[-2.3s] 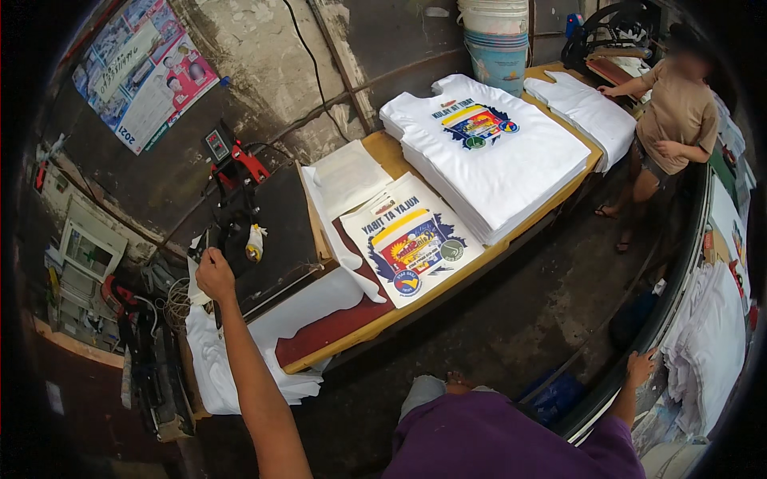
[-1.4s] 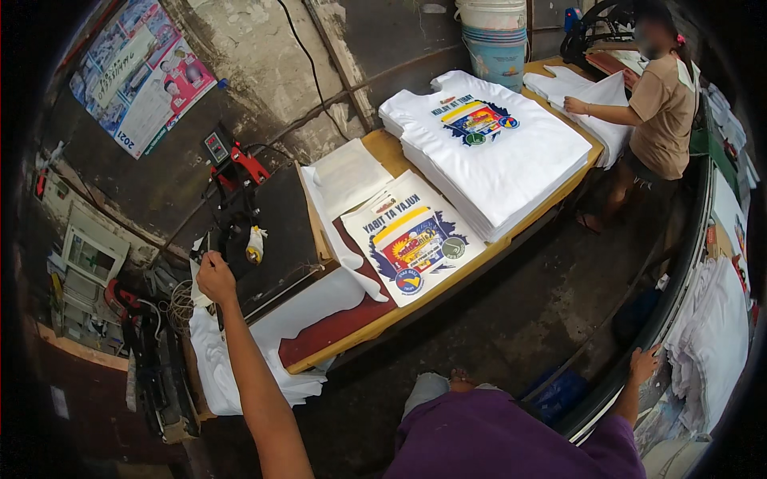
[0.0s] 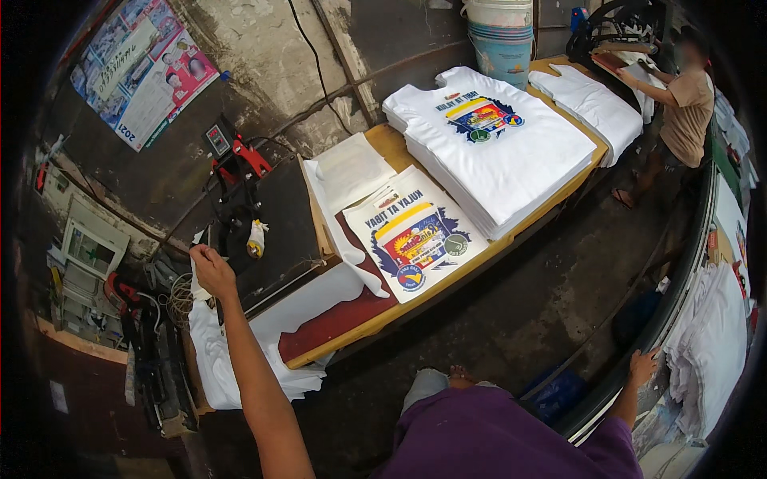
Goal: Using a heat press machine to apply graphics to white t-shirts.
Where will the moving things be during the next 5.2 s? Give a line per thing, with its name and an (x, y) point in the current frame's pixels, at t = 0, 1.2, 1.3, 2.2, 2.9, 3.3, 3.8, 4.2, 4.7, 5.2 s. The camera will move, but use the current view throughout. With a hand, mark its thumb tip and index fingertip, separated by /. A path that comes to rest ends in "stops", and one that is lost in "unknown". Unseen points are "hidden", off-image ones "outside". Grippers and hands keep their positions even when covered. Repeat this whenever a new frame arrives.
left hand: (205, 248)/(203, 248) (206, 248)/(206, 245) (207, 249)/(207, 246) (207, 250)/(202, 241) (211, 250)/(207, 243) (214, 251)/(210, 244) (217, 247)/(215, 241) (222, 248)/(219, 241) (233, 250)/(228, 236) (259, 267)/(257, 249)
right hand: (641, 354)/(660, 346) (641, 353)/(660, 345) (641, 354)/(660, 345) (641, 354)/(661, 346) (640, 352)/(660, 345) (642, 352)/(660, 344) (627, 340)/(642, 331) (384, 333)/(368, 317) (259, 273)/(247, 255) (265, 277)/(267, 273)

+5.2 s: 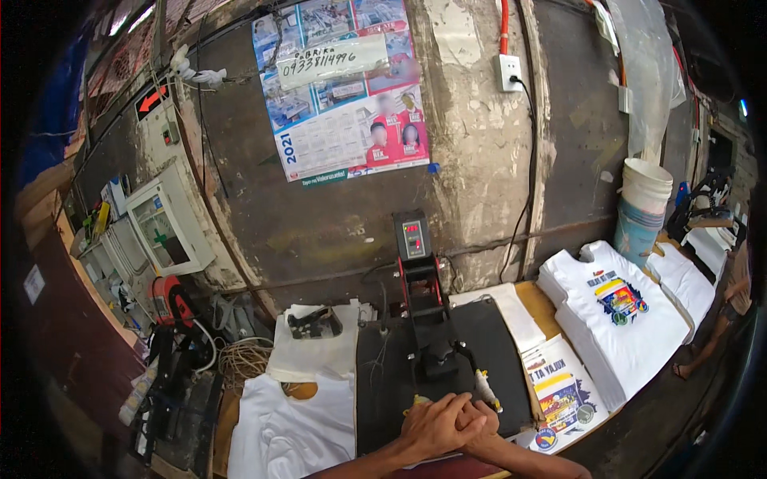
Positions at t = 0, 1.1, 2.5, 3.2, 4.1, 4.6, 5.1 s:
black heat press lid with lever handle: (441, 371) (436, 362) (430, 341) stops
white t-shirt with printed graphic: (459, 446) (459, 446) (459, 446) (459, 446) (445, 427) (568, 398) (713, 344)
white transfer paper sheet: hidden (449, 418) (545, 284) (494, 321) (509, 317) stops
left hand: (478, 420)/(467, 396) (400, 459)/(400, 442) (519, 478)/(526, 470) outside/(529, 471) (336, 460)/(352, 451) outside/(381, 472) (595, 387)/(570, 367)
right hand: (448, 422)/(451, 418) (460, 272)/(440, 232) (562, 289)/(563, 283) (499, 352)/(500, 352) (532, 413)/(516, 415) (639, 365)/(626, 362) (737, 286)/(737, 274)

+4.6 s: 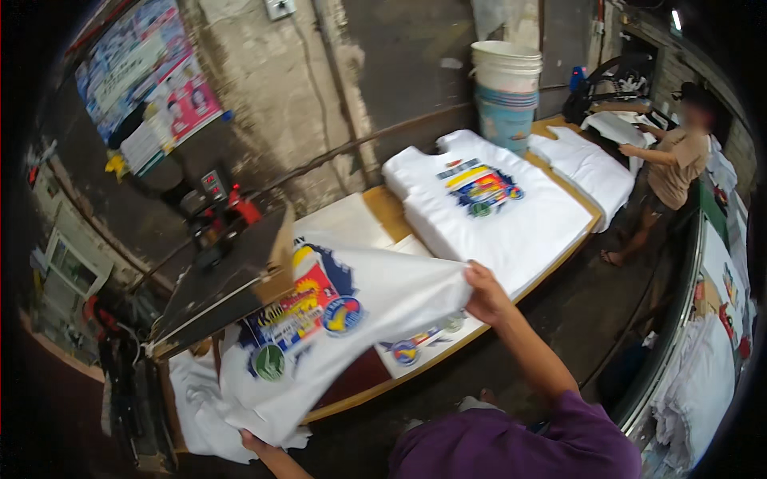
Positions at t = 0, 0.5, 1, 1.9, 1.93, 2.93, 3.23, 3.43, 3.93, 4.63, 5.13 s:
white t-shirt with printed graphic: (330, 317) (554, 262) (538, 164) (498, 167) (498, 170) (513, 204) (511, 207) (509, 208) (507, 209) (504, 207) (495, 201)
left hand: (235, 428)/(233, 400) (324, 308)/(306, 284) (400, 169)/(360, 147) (437, 214)/(416, 198) (437, 220)/(417, 205) (475, 301)/(456, 275) (479, 311)/(461, 283) (478, 311)/(462, 283) (481, 309)/(465, 281) (484, 314)/(466, 288) (518, 267)/(505, 250)
right hand: (467, 270)/(454, 265) (641, 167)/(640, 152) (606, 98)/(602, 86) (550, 153)/(543, 141) (549, 158)/(543, 147) (581, 208)/(569, 194) (584, 213)/(571, 199) (581, 219)/(569, 204) (585, 219)/(573, 203) (584, 219)/(572, 204) (535, 252)/(522, 238)

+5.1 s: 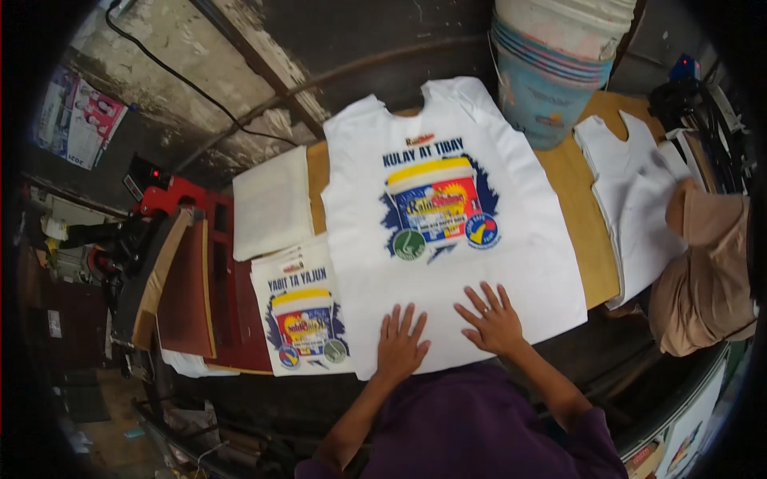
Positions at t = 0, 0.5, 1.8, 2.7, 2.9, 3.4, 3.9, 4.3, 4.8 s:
white t-shirt with printed graphic: (446, 234) (444, 223) (439, 223) (440, 218) stops
left hand: (427, 339)/(422, 311) (395, 154)/(382, 138) (463, 101)/(464, 91) (445, 92)/(444, 89) (439, 105)/(443, 101) (441, 100)/(443, 94) (430, 85)/(431, 84) (440, 100)/(430, 79) (442, 118)/(433, 96)
right hand: (465, 330)/(457, 304) (466, 335)/(460, 311) (474, 129)/(471, 118) (464, 128)/(467, 114) (464, 136)/(471, 131) (467, 134)/(473, 129) (469, 127)/(471, 119) (472, 110)/(461, 93) (463, 105)/(473, 91)

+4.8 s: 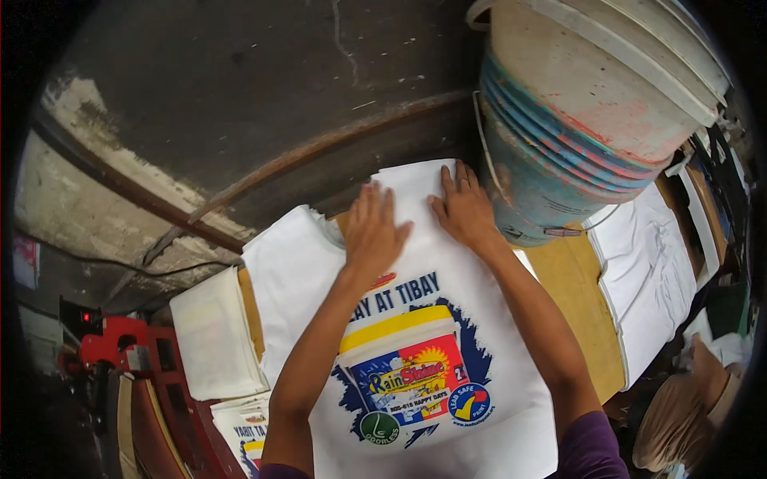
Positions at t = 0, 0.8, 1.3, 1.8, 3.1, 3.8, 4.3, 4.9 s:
white t-shirt with printed graphic: (407, 371) (417, 391) stops
plain white t-shirt: hidden outside outside outside outside (146, 451) (125, 475) hidden
left hand: (405, 231)/(389, 197) (338, 423)/(308, 399) outside/(381, 465) outside outside (173, 467)/(162, 457) outside outside
right hand: (433, 203)/(446, 175) (499, 373)/(505, 332) outside/(415, 470) outside outside/(204, 470) (144, 416)/(146, 415) outside/(126, 477) unknown

